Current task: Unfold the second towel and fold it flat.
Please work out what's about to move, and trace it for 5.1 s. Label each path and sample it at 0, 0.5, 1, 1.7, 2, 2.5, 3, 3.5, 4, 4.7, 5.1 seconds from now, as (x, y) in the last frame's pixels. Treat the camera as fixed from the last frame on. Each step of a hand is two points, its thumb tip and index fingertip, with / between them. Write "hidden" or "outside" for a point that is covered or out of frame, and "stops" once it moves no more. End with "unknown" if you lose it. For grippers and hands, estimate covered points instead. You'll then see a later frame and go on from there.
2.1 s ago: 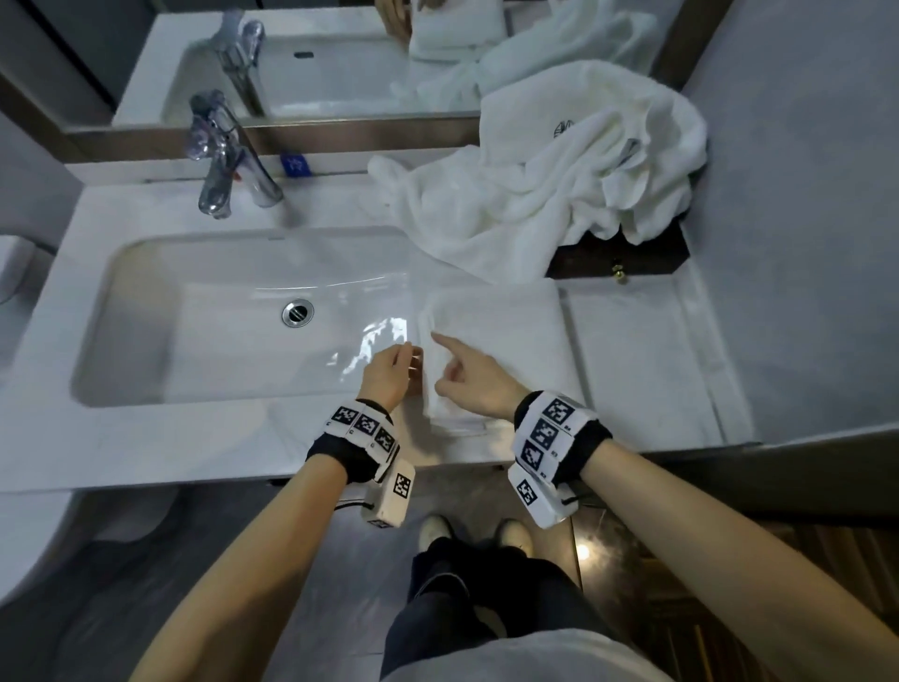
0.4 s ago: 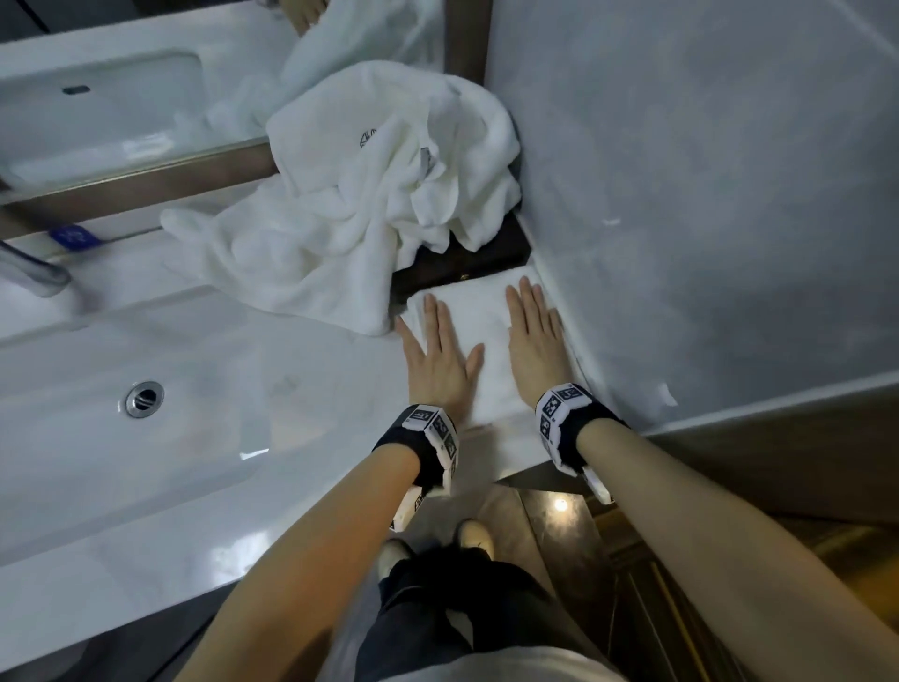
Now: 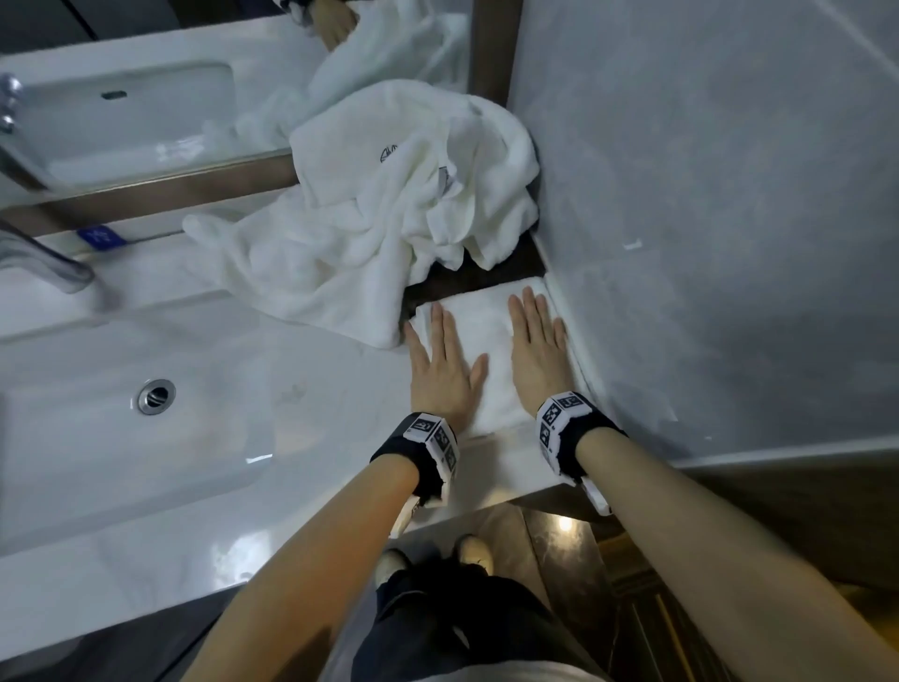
white towel: (492, 354) (496, 382) stops
white towel with red lettering: (428, 169) (428, 169) (425, 167) (453, 176) (499, 153) (578, 156) (603, 217) (455, 204) (438, 275) (432, 300) (431, 298)
left hand: (484, 355)/(445, 316) (431, 348)/(432, 311) (335, 269)/(312, 217) (365, 267)/(371, 226) (342, 245)/(351, 207) (422, 268)/(445, 201) (449, 178)/(460, 155) (335, 15)/outside (400, 387)/(401, 296) (281, 342)/(271, 285) (306, 305)/(302, 272)
right hand: (526, 343)/(518, 296) (489, 336)/(514, 294) (423, 208)/(476, 159) (522, 115)/(507, 149) (638, 6)/(601, 90) outside outside/(787, 43) (590, 103)/(576, 136) (447, 239)/(446, 242) (543, 290)/(534, 244) (479, 341)/(451, 323)

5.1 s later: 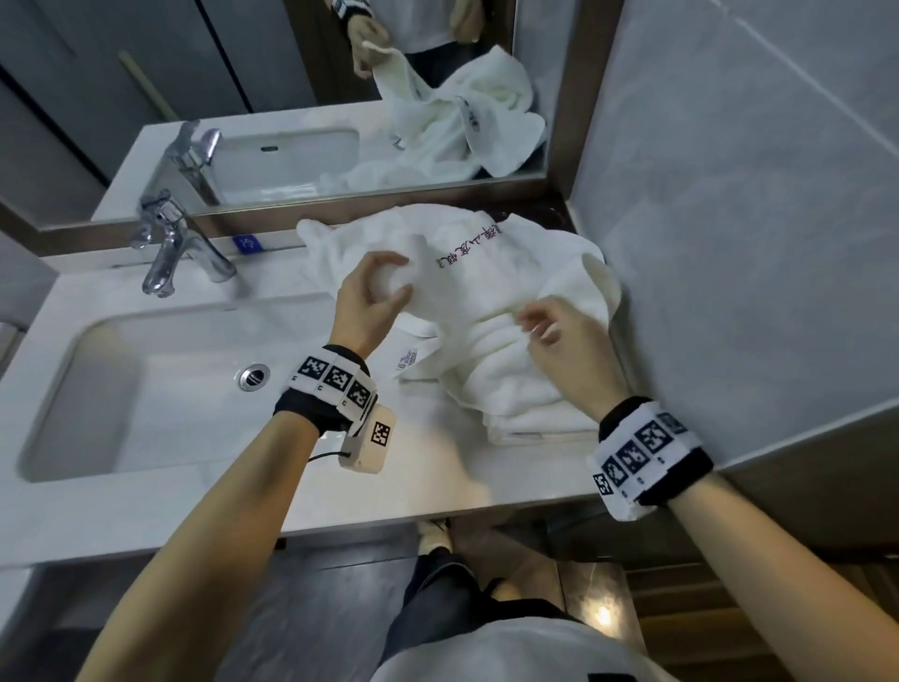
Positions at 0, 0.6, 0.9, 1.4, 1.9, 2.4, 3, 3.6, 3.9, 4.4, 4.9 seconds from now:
white towel with red lettering: (499, 309) (501, 292) (493, 283) (486, 278) (467, 278) (463, 285) (489, 276) (464, 293) (461, 295) (469, 299) (475, 293)
left hand: (406, 291)/(408, 266) (376, 256)/(402, 237) (429, 282)/(449, 277) (415, 290)/(419, 295) (427, 352)/(413, 308) (354, 296)/(369, 292) (355, 264)/(366, 268) (329, 274)/(336, 273) (334, 284)/(343, 283) (352, 299)/(355, 286) (346, 305)/(342, 294)
right hand: (540, 335)/(519, 316) (463, 372)/(467, 356) (503, 275)/(490, 280) (515, 262)/(503, 267) (485, 248)/(478, 256) (457, 240)/(455, 239) (407, 310)/(433, 309) (509, 238)/(504, 246) (478, 242)/(483, 240) (491, 260)/(500, 248) (527, 225)/(543, 222)

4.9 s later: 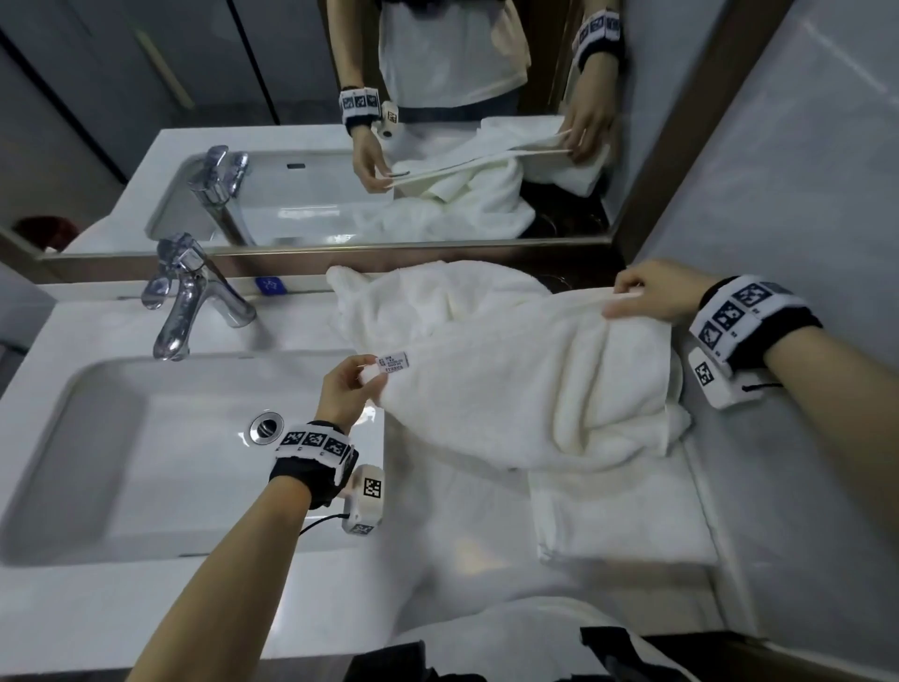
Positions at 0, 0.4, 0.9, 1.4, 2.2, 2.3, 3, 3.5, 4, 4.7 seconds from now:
white towel with red lettering: (534, 382) (535, 389) (535, 384) (531, 387) (510, 458) (508, 460) (501, 396) (505, 405) (509, 401) (519, 408)
left hand: (383, 379)/(379, 365) (387, 366)/(382, 358) (381, 376)/(380, 378) (345, 340)/(345, 344) (280, 369)/(289, 369) (296, 374)/(308, 373) (359, 293)/(361, 305) (389, 360)/(376, 381) (371, 366)/(364, 380) (368, 422)/(351, 437)
right hand: (601, 313)/(619, 309) (611, 339)/(619, 330) (660, 292)/(663, 291) (752, 321)/(747, 307) (743, 328)/(730, 322) (722, 335)/(710, 329) (659, 278)/(656, 279) (638, 351)/(631, 385) (653, 342)/(653, 345) (670, 383)/(664, 374)

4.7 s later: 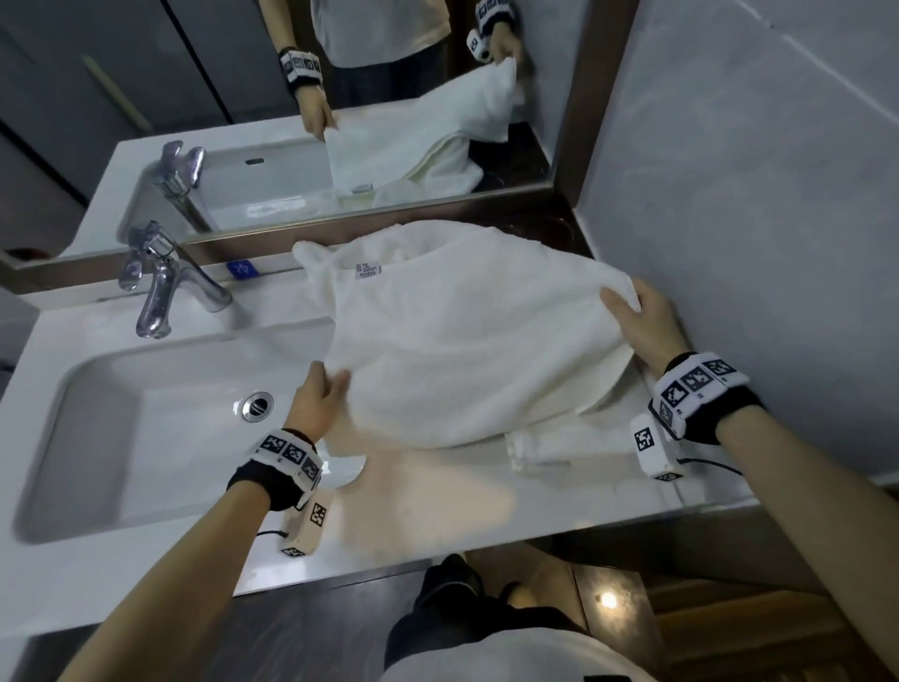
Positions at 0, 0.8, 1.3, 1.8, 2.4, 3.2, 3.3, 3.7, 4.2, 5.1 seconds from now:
white towel with red lettering: (478, 337) (477, 350) (487, 365) (493, 366) (494, 370) (470, 292) (470, 286) (469, 306) (461, 314) (468, 282)
left hand: (344, 372)/(331, 387) (338, 411)/(336, 424) (361, 473)/(336, 458) (337, 475)/(330, 487) (329, 473)/(336, 472) (305, 276)/(305, 274) (313, 263)/(313, 262) (342, 272)/(338, 278) (345, 276)/(343, 285) (274, 276)/(283, 258)
right hand: (605, 292)/(601, 288) (619, 358)/(610, 346) (602, 423)/(632, 403) (651, 422)/(641, 426) (655, 422)/(644, 422) (620, 220)/(609, 235) (612, 209)/(603, 220) (575, 234)/(566, 244) (524, 261)/(557, 279) (591, 186)/(599, 214)

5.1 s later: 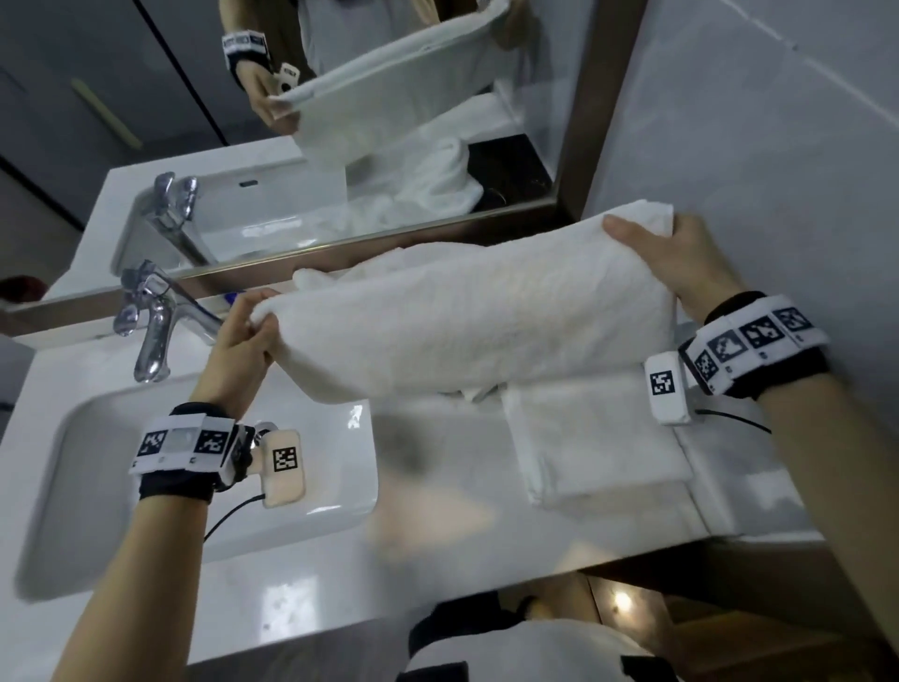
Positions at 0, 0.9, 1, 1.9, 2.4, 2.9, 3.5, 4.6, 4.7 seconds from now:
white towel with red lettering: (478, 316) (496, 442) (498, 446) (508, 444) (508, 448) (510, 447) (502, 442) (511, 450) (505, 444)
left hand: (275, 316)/(284, 300) (331, 528)/(353, 515) (333, 543)/(351, 525) (414, 522)/(418, 499) (463, 531)/(466, 500) (457, 524)/(456, 510) (401, 533)/(400, 504) (399, 478)/(377, 431) (454, 485)/(427, 418)
right hand: (604, 215)/(611, 239) (643, 412)/(634, 396) (662, 419)/(647, 419) (633, 437)/(664, 409) (651, 444)/(664, 452) (650, 427)/(652, 444) (648, 457)/(646, 451) (638, 441)/(656, 447) (639, 442)/(656, 444)

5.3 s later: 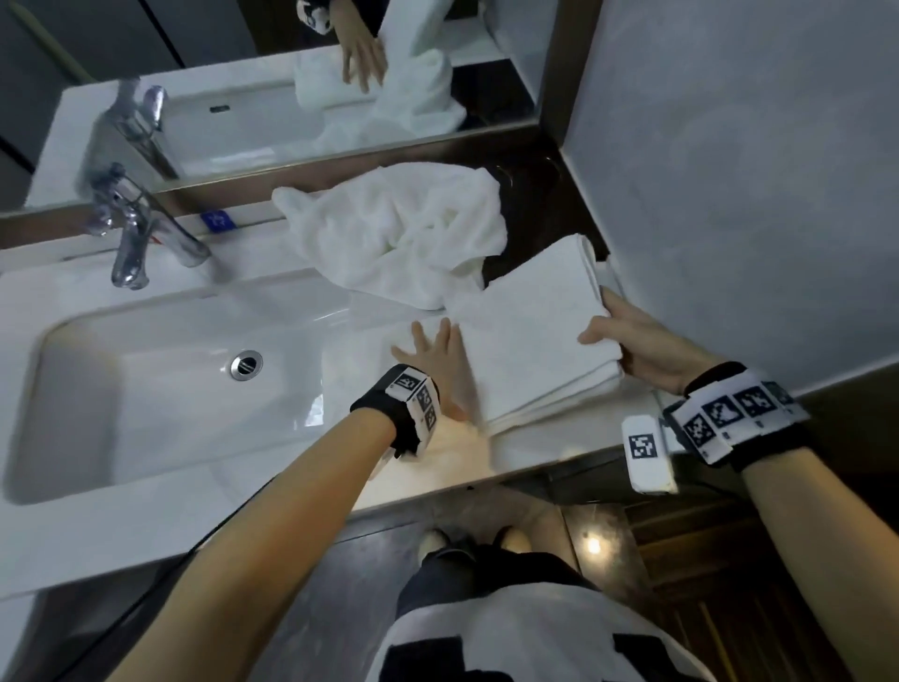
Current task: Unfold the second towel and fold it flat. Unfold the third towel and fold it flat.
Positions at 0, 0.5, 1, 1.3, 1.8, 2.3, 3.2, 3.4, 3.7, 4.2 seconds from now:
white towel with red lettering: (499, 349) (491, 342) (375, 381) (391, 372) (398, 375) (400, 376) (431, 334) (523, 302) (570, 318) (568, 317)
left hand: (465, 412)/(453, 326) (479, 401)/(458, 319) (308, 367)/(338, 393) (292, 365)/(331, 387) (348, 368)/(338, 380) (330, 373)/(334, 390) (381, 319)/(366, 318) (455, 288)/(423, 263) (521, 301)/(480, 276) (558, 334)/(545, 293)
right hand: (577, 337)/(561, 296) (534, 315)/(520, 274) (359, 357)/(348, 318) (328, 412)/(324, 375) (407, 368)/(412, 321) (409, 372)/(410, 326) (490, 333)/(509, 287) (587, 304)/(607, 259) (637, 329)/(659, 285) (588, 330)/(593, 290)

